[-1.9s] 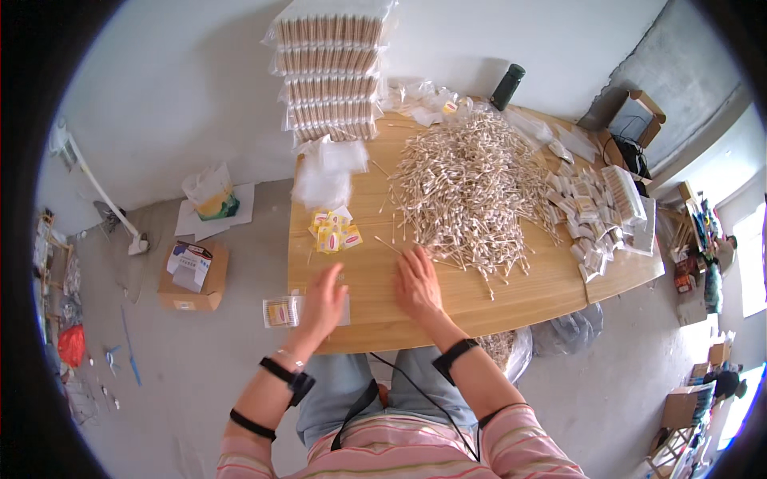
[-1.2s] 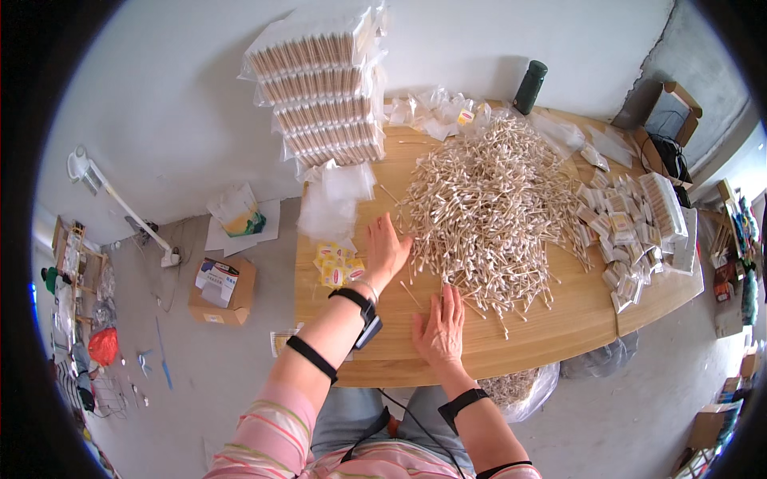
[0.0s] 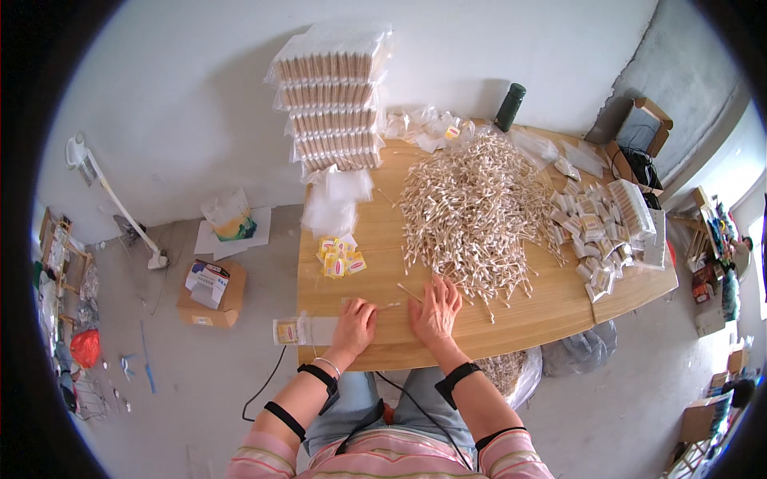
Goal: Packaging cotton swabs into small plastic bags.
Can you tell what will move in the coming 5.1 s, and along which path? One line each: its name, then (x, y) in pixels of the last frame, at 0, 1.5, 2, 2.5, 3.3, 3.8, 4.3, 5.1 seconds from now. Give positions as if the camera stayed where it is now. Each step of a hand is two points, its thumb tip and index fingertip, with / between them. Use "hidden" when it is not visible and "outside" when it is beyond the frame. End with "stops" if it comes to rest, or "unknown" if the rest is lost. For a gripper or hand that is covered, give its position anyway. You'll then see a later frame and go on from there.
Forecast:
left hand: (375, 314)/(375, 310) (378, 311)/(378, 299) (378, 316)/(383, 306) (382, 317)/(386, 304) (384, 318)/(384, 300) (383, 311)/(382, 290) (386, 315)/(385, 298) (389, 322)/(385, 297)
right hand: (413, 303)/(429, 284) (398, 319)/(397, 310) (423, 294)/(422, 290) (422, 281)/(421, 274) (396, 289)/(393, 282) (435, 292)/(432, 286) (413, 285)/(412, 277) (413, 305)/(413, 285)

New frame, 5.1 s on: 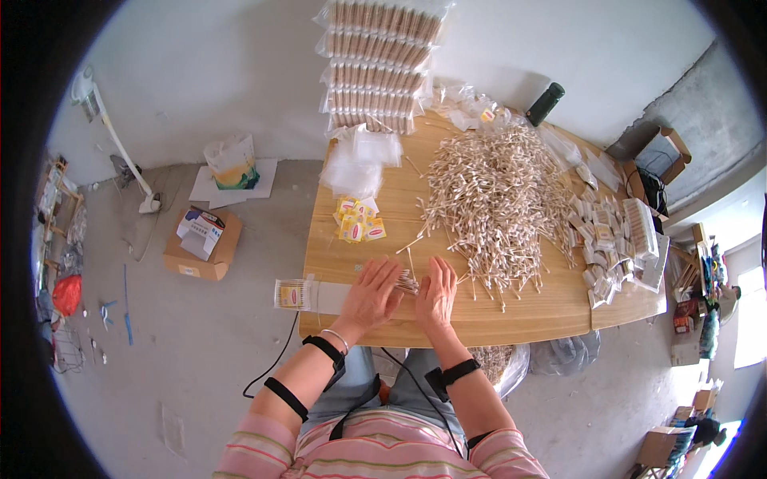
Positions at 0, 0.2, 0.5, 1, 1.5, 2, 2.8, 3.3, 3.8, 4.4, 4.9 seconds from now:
bunch of cotton swabs: (406, 283) (405, 287) (405, 295) (406, 290) (397, 284) (391, 282) (399, 292) (379, 303) (377, 297) (388, 293) (381, 297)
left hand: (398, 296)/(398, 269) (404, 299)/(401, 264) (404, 311)/(397, 272) (407, 311)/(394, 265) (393, 301)/(379, 262) (395, 301)/(383, 264) (402, 305)/(392, 268) (367, 288)/(360, 265) (362, 284)/(357, 263) (365, 285)/(360, 263) (350, 280)/(354, 260)
right hand: (423, 282)/(427, 261) (419, 285)/(427, 262) (415, 284)/(422, 263) (424, 284)/(434, 265) (409, 283)/(416, 264) (386, 291)/(396, 261) (422, 286)/(430, 265) unknown

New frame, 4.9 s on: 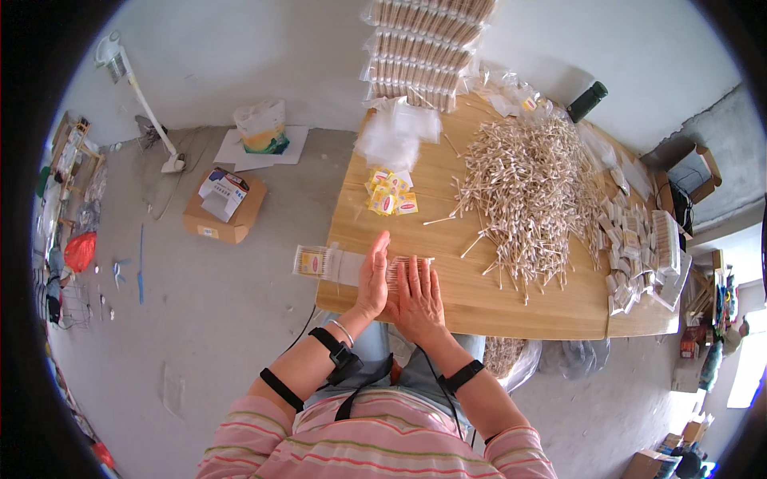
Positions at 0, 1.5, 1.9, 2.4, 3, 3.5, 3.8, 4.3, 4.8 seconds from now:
left hand: (377, 252)/(383, 232) (386, 237)/(392, 228) (406, 273)/(411, 256) (402, 295)/(398, 289) (386, 275)/(386, 256) stops
right hand: (389, 298)/(404, 264) (428, 262)/(433, 252) (478, 297)/(478, 292) (471, 298)/(473, 294) (422, 263)/(423, 263) (421, 262)/(421, 260) (419, 264)/(420, 261) (434, 257)/(433, 252) (437, 258)/(438, 253)

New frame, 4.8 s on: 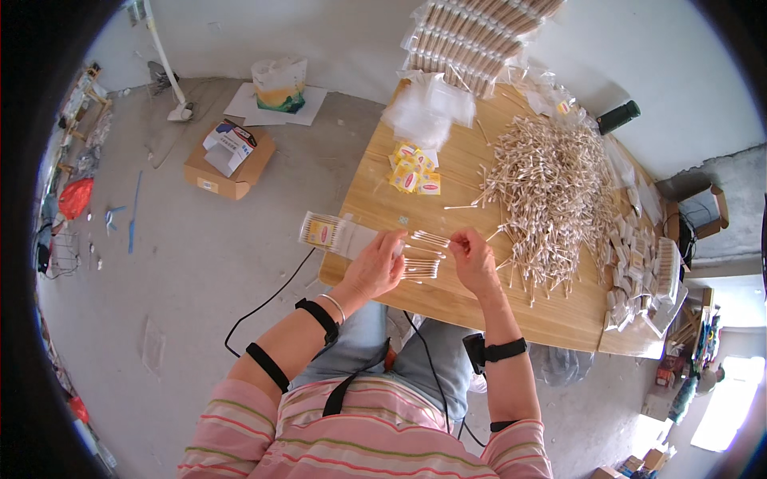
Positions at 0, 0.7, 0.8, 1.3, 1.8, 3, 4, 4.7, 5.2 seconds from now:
single cotton swab: (435, 239) (482, 272) (496, 304) hidden hidden hidden hidden hidden hidden
left hand: (401, 257)/(403, 233) (404, 256)/(404, 239) (399, 251)/(399, 236) (390, 238)/(394, 225) (393, 245)/(397, 227) (397, 246)/(398, 228) (416, 274)/(404, 226) (406, 231)/(400, 207) (397, 230)/(400, 208)
right hand: (450, 247)/(452, 241) (479, 286)/(482, 286) (495, 316)/(498, 315) (472, 313)/(472, 288) (425, 272)/(428, 256) (419, 283)/(421, 280) (451, 260)/(452, 243) (465, 250)/(469, 232) (396, 278)/(427, 241)

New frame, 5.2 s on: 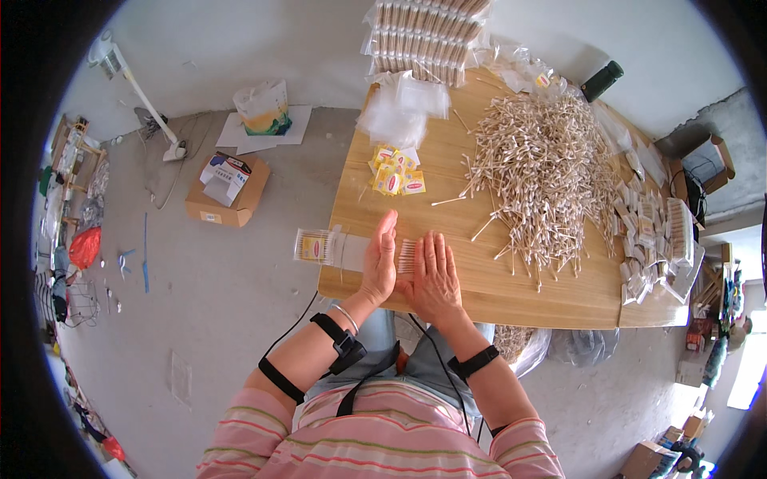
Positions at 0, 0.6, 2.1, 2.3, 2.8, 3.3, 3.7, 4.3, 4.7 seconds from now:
left hand: (385, 234)/(389, 211) (383, 233)/(390, 210) (387, 234)/(393, 212) (388, 235)/(393, 211) (390, 233)/(396, 213) (390, 234)/(394, 212) (390, 235)/(395, 212) (389, 232)/(397, 211) (399, 264)/(393, 237)
right hand: (396, 281)/(422, 239) (450, 244)/(459, 221) (425, 238)/(425, 235) (428, 243)/(428, 236) (477, 231)/(489, 227) (438, 237)/(437, 234) (438, 240)/(439, 225) (394, 280)/(426, 239) (394, 281)/(426, 238)

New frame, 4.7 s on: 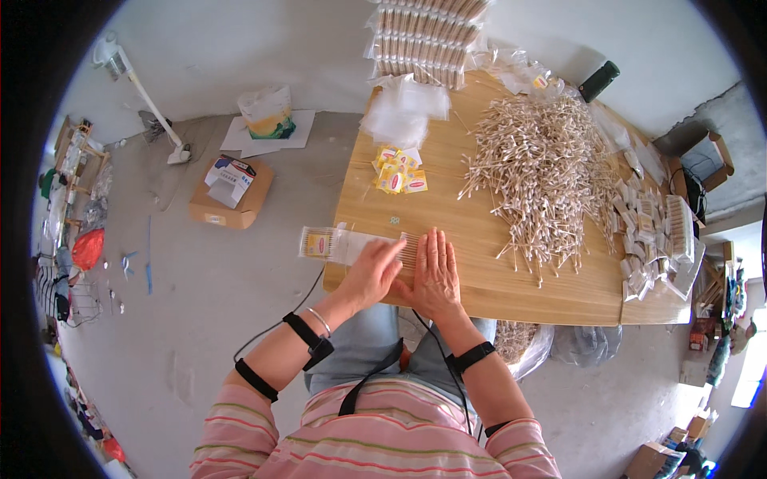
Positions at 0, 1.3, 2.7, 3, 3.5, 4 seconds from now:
left hand: (401, 260)/(394, 234) (417, 298)/(407, 257) (420, 280)/(409, 246) (420, 273)/(409, 241) (420, 270)/(407, 241) (411, 235)/(405, 219)

